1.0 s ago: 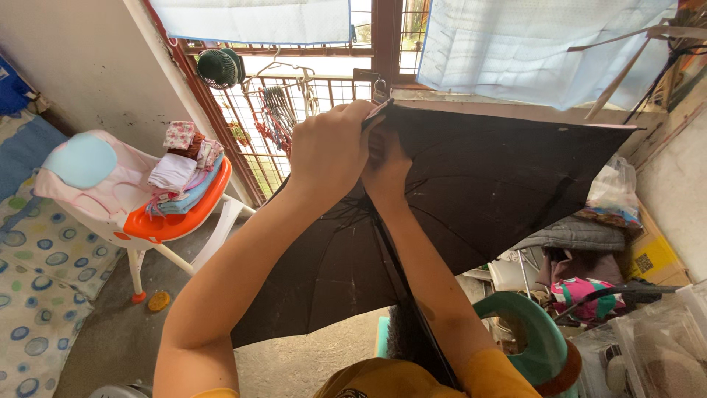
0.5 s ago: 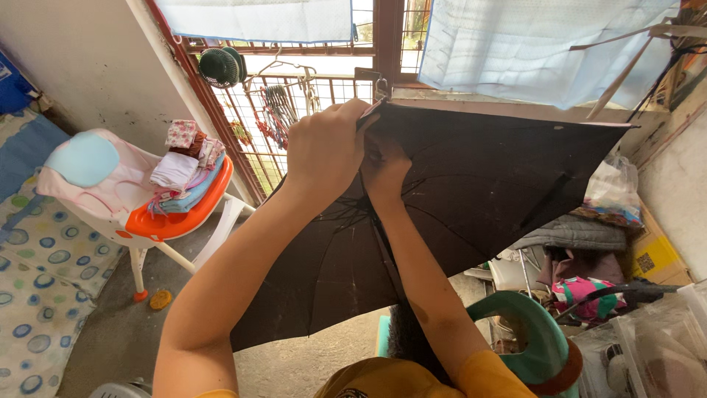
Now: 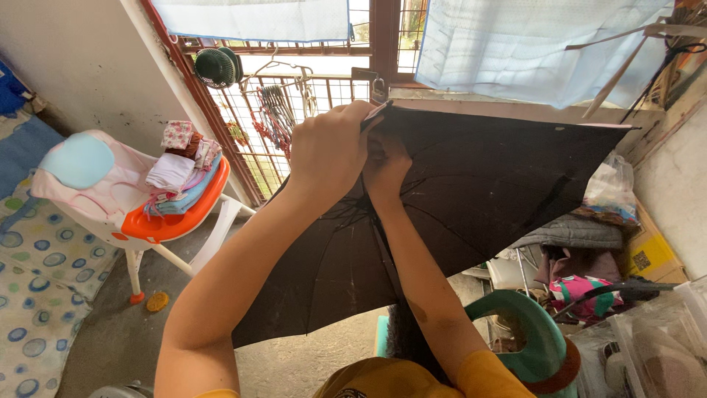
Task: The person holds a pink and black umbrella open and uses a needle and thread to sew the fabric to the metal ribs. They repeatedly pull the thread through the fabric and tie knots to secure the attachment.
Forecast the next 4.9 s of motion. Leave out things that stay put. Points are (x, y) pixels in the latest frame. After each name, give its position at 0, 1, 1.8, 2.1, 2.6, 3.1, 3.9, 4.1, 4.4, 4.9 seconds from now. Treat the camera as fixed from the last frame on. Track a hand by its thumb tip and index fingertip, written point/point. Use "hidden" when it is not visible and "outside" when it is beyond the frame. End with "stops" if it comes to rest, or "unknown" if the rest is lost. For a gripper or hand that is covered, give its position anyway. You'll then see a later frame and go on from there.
sewing needle with thread: hidden hidden hidden hidden hidden hidden (388, 153) (382, 154) (369, 159) (383, 165)
right hand: (365, 140)/(370, 132) (352, 143)/(366, 131) (371, 140)/(379, 129) (360, 138)/(367, 131) (369, 137)/(373, 132) (363, 138)/(374, 127) (391, 143)/(391, 139) (384, 152)/(382, 149) (367, 156)/(366, 152) (384, 168)/(383, 167)

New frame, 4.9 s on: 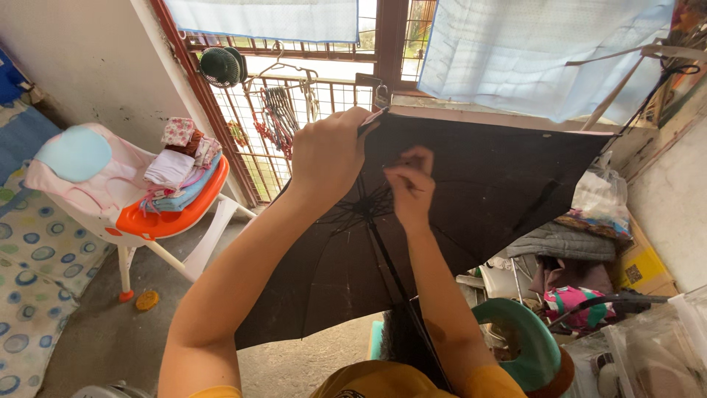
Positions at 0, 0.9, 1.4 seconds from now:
pink and black umbrella: (409, 218) (408, 219) (387, 217)
left hand: (373, 122)/(366, 121) (375, 120)/(369, 118) (326, 116)/(317, 112)
right hand: (387, 172)/(386, 171) (436, 259)/(432, 253) (393, 236)/(391, 240)

